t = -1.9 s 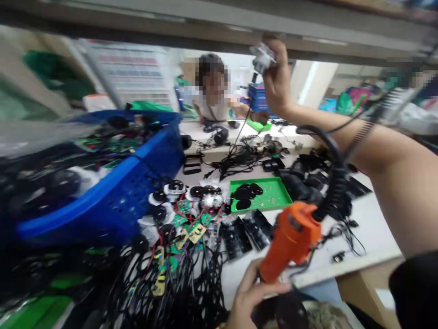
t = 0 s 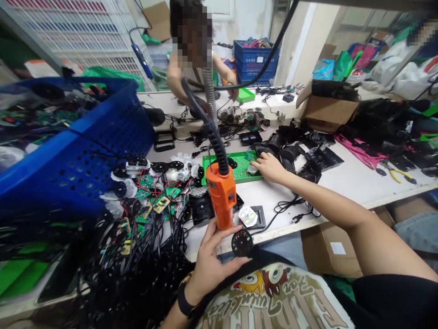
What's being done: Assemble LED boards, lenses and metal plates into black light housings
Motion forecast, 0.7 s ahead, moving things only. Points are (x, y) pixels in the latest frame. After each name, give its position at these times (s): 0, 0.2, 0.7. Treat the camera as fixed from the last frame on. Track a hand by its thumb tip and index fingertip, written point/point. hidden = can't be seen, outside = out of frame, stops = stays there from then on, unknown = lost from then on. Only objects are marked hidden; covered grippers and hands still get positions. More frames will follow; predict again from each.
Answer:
orange electric screwdriver: (222, 195) (233, 188) (258, 152)
round black perforated plate: (242, 243) (250, 234) (249, 227)
left hand: (245, 256)/(239, 228) (253, 248)/(248, 221) (255, 236)/(248, 217)
right hand: (259, 166)/(251, 164) (256, 172)/(248, 164) (249, 183)/(246, 168)

